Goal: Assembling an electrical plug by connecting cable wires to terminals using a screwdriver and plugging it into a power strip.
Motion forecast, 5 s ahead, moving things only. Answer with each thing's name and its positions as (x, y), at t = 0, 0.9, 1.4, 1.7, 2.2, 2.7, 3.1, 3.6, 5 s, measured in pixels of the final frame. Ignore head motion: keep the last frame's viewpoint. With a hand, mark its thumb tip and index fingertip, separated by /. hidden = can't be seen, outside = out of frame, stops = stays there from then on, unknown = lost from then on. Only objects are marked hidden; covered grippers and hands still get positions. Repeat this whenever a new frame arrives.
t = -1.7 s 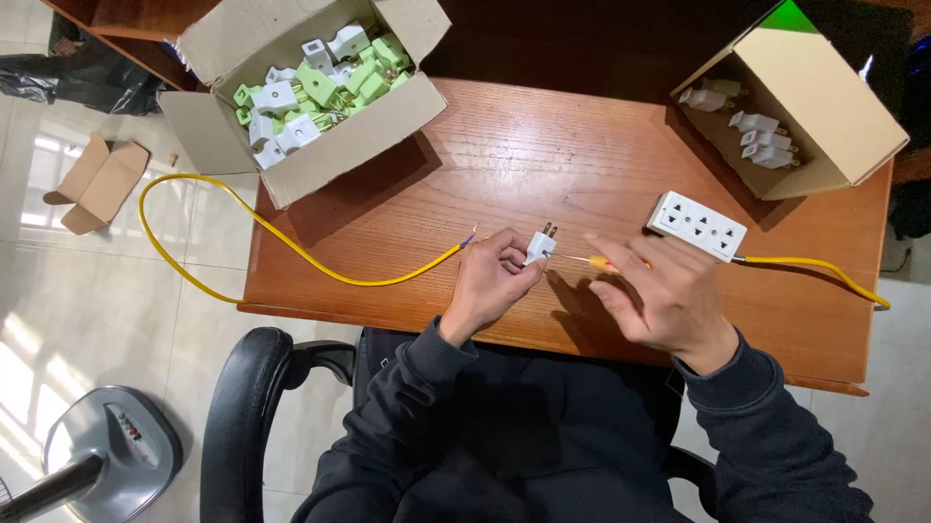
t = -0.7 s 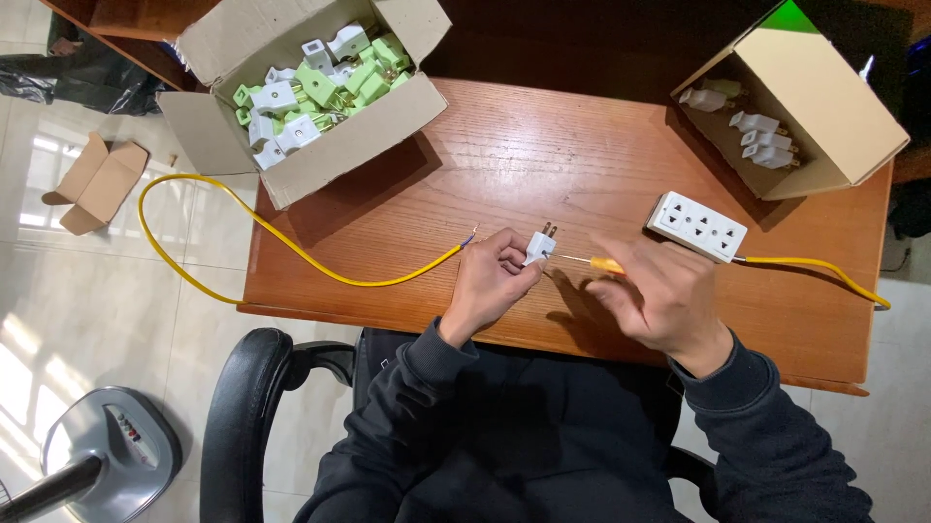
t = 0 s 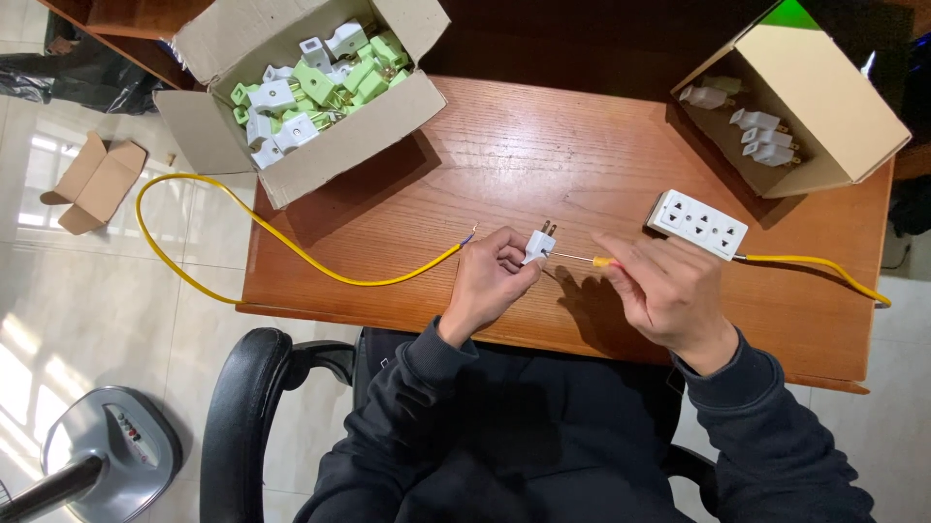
yellow and red screwdriver: (598, 261) (599, 260) (585, 236) (574, 236) (539, 200) stops
white plug cover half: (543, 245) (541, 244) (524, 231) (531, 232) (533, 239) (529, 235) (528, 231) (543, 232) (529, 240)
white plug base half: (534, 244) (533, 243) (517, 229) (522, 230) (524, 236) (519, 234) (516, 232) (500, 223) (530, 245)
brass plug prong: (553, 230) (554, 227) (535, 208) (541, 208) (531, 211) (525, 209) (517, 205) (507, 201) (540, 229)
brass plug prong: (545, 227) (546, 224) (523, 207) (529, 206) (526, 206) (523, 206) (521, 206) (494, 201) hidden
left hand: (542, 264)/(536, 252) (541, 262)/(535, 250) (530, 246)/(525, 236) (534, 253)/(527, 237) (524, 232)/(532, 229) (518, 232)/(527, 209) (511, 231)/(518, 209) (488, 225)/(502, 199) (528, 245)/(533, 219)
right hand: (607, 265)/(595, 237) (604, 262)/(593, 236) (587, 244)/(592, 232) (573, 242)/(578, 229) (529, 255)/(534, 213) (520, 250)/(527, 214) (519, 256)/(524, 212) (545, 252)/(544, 219) (532, 232)/(534, 222)

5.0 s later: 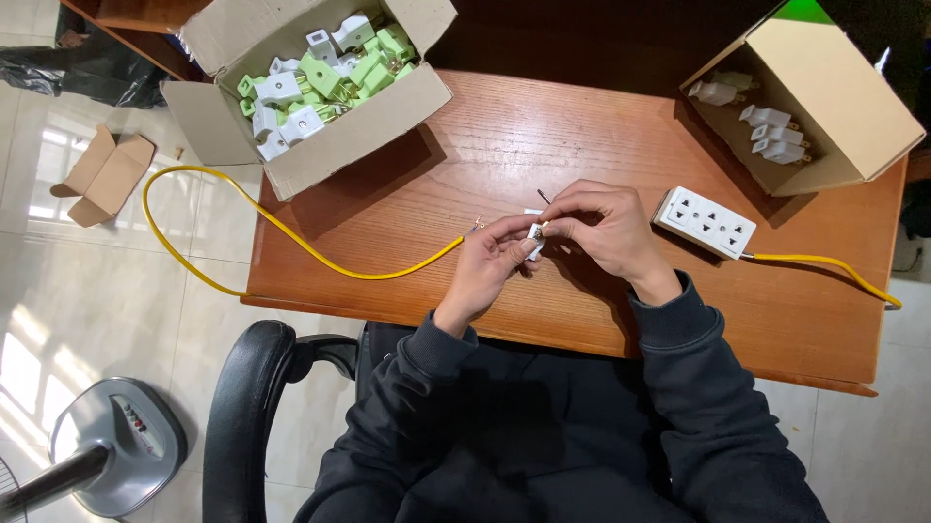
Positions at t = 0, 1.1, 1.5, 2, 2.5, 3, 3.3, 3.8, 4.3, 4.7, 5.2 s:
yellow and red screwdriver: (544, 198) (544, 198) (544, 198) (544, 198) (558, 213) (601, 226) (582, 257) (575, 252) (581, 254) (581, 258) (581, 249)
white plug base half: (534, 241) (511, 227) (504, 224) stops
brass plug prong: (544, 225) (539, 229) (533, 235) (528, 195) stops
brass plug prong: hidden (529, 237) (526, 239) (510, 225) (505, 221) (497, 226) (506, 241) (512, 243) (513, 244) (508, 241) (508, 228)
left hand: (532, 241)/(538, 215) (501, 226)/(508, 205) (521, 235)/(528, 219) (519, 238)/(510, 212) (510, 232)/(501, 218) (509, 236)/(492, 226) (510, 243)/(497, 230) (518, 249)/(509, 235) (515, 249)/(510, 235) (514, 249)/(508, 235) (507, 243)/(506, 230)
right hand: (536, 228)/(538, 219) (541, 217)/(543, 216) (531, 226)/(530, 221) (534, 188)/(526, 172) (560, 216)/(564, 209) (609, 229)/(600, 221) (590, 254)/(570, 250) (581, 252)/(566, 251) (587, 251)/(572, 249) (586, 254)/(570, 254) (583, 247)/(572, 248)

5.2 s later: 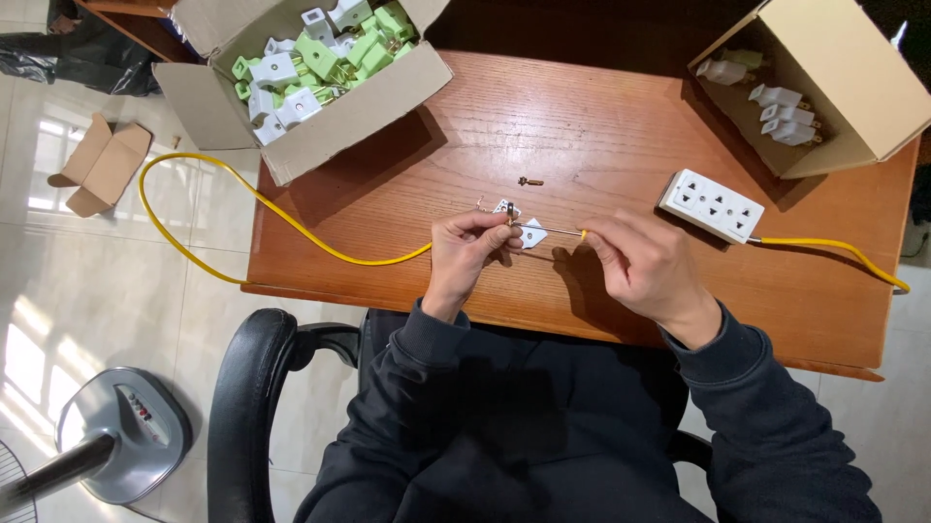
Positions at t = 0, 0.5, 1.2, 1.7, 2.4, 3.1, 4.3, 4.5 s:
brass plug prong: (511, 214) (517, 213) (515, 224) (499, 217) (515, 237) stops
left hand: (510, 229)/(508, 215) (518, 231)/(517, 215) (514, 232)/(515, 226) (493, 219)/(502, 215) (510, 225)/(517, 231) stops
right hand: (587, 232)/(576, 233) (599, 212)/(600, 218) (606, 221)/(610, 209) (577, 246)/(570, 233) (590, 231)/(581, 243) (582, 238)/(574, 224) (593, 242)/(577, 217) (590, 237)/(580, 206)

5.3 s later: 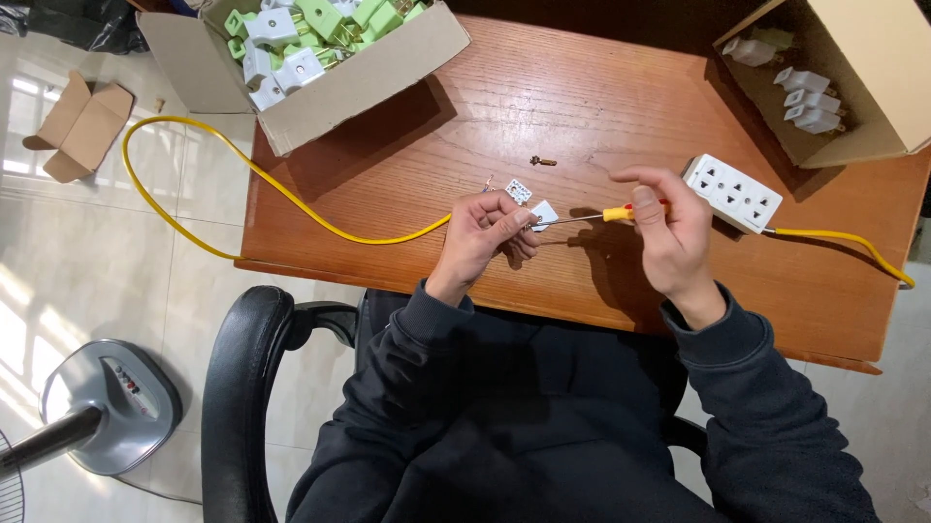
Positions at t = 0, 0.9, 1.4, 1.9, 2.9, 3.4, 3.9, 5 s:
yellow and red screwdriver: (610, 215) (606, 209) (608, 221) (651, 185) (653, 180) (648, 184) (637, 191) (631, 206)
brass plug prong: (543, 161) (543, 161) (543, 161) (543, 161) (542, 155) (555, 175) (545, 174) (543, 182)
brass plug prong: (529, 222) (524, 226) (526, 225) hidden hidden (520, 148) stops
left hand: (526, 209)/(531, 218) (526, 211)/(518, 217) (527, 210)/(519, 216) (517, 200)/(513, 204) (530, 155)/(525, 152) (550, 175)/(559, 165) (545, 176)/(552, 170) (544, 186)/(549, 186)
right hand: (639, 188)/(617, 176) (623, 204)/(618, 164) (617, 215)/(606, 171) (673, 159)/(660, 153) (668, 157)/(665, 149) (666, 168)/(658, 161) (656, 178)/(647, 171) (655, 199)/(632, 196)

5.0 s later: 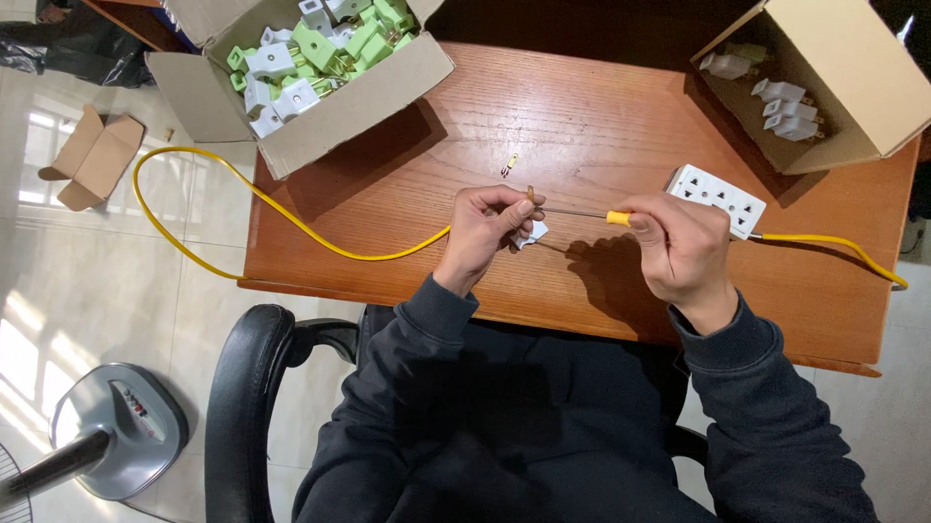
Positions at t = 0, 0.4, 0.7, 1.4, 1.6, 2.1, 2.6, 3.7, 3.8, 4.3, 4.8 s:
yellow and red screwdriver: (614, 216) (617, 203) (621, 199) (623, 199) (622, 189) (627, 200) (629, 196) (614, 174) (593, 185) (576, 178) (576, 178)
brass plug prong: (531, 196) (531, 186) (534, 196) (543, 198) (544, 205) (549, 212) (553, 217) (525, 195) (518, 191) (548, 212) (555, 221)
left hand: (533, 201)/(538, 200) (538, 202)/(530, 181) (541, 206)/(537, 194) (549, 214)/(543, 195) (550, 216)/(544, 197) (549, 226)/(547, 205) (553, 233)/(553, 213) (532, 210)/(528, 192) (527, 206)/(525, 186) (551, 221)/(552, 199) (551, 231)/(556, 205)
right hand: (635, 209)/(615, 207) (641, 185)/(621, 199) (634, 192)/(622, 188) (647, 172)/(630, 165) (631, 190)/(627, 162) (656, 176)/(632, 171) (644, 201)/(636, 159) (617, 180)/(619, 165) (595, 196)/(597, 181) (559, 209)/(550, 185) (554, 217)/(554, 212)

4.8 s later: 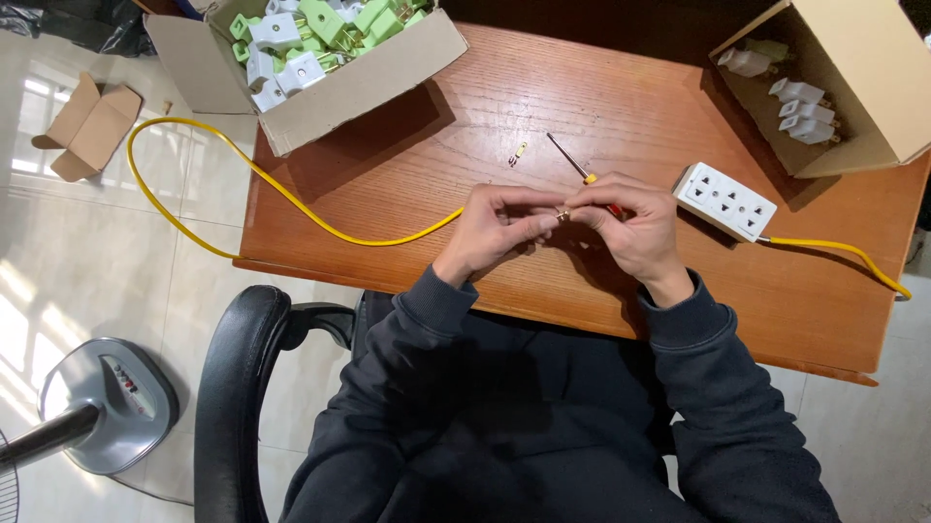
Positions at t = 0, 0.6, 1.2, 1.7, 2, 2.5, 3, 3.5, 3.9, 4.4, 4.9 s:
yellow and red screwdriver: (588, 177) (588, 177) (588, 177) (588, 177) (588, 177) (588, 177) (588, 177) (588, 177) (588, 177) (588, 180) (615, 184)
brass plug prong: (563, 214) (576, 196) (571, 197) (563, 202) (548, 207) (545, 209) (545, 208) (543, 208) (543, 211) (547, 202) (545, 199)
yellow cable: (253, 166) (254, 166) (256, 168) (265, 161) (277, 156) (285, 159) (286, 157) (287, 157) (288, 159) stops
left hand: (558, 224)/(565, 198) (480, 206)/(474, 199) (480, 201)/(482, 200) (518, 221)/(521, 213) (522, 222)/(530, 210) (527, 226)/(537, 212) (533, 220)/(542, 209) (537, 220)/(541, 207) (541, 218)/(547, 206) (537, 211)/(540, 199) (532, 205)/(535, 200)
right hand: (563, 210)/(563, 205) (581, 190)/(583, 181) (575, 190)/(578, 182) (565, 195)/(567, 185) (553, 204)/(553, 195) (550, 200)/(548, 193) (552, 199)/(550, 193) (547, 200)/(544, 194) (548, 199)/(545, 192) (592, 224)/(598, 200) (657, 187)/(647, 175)

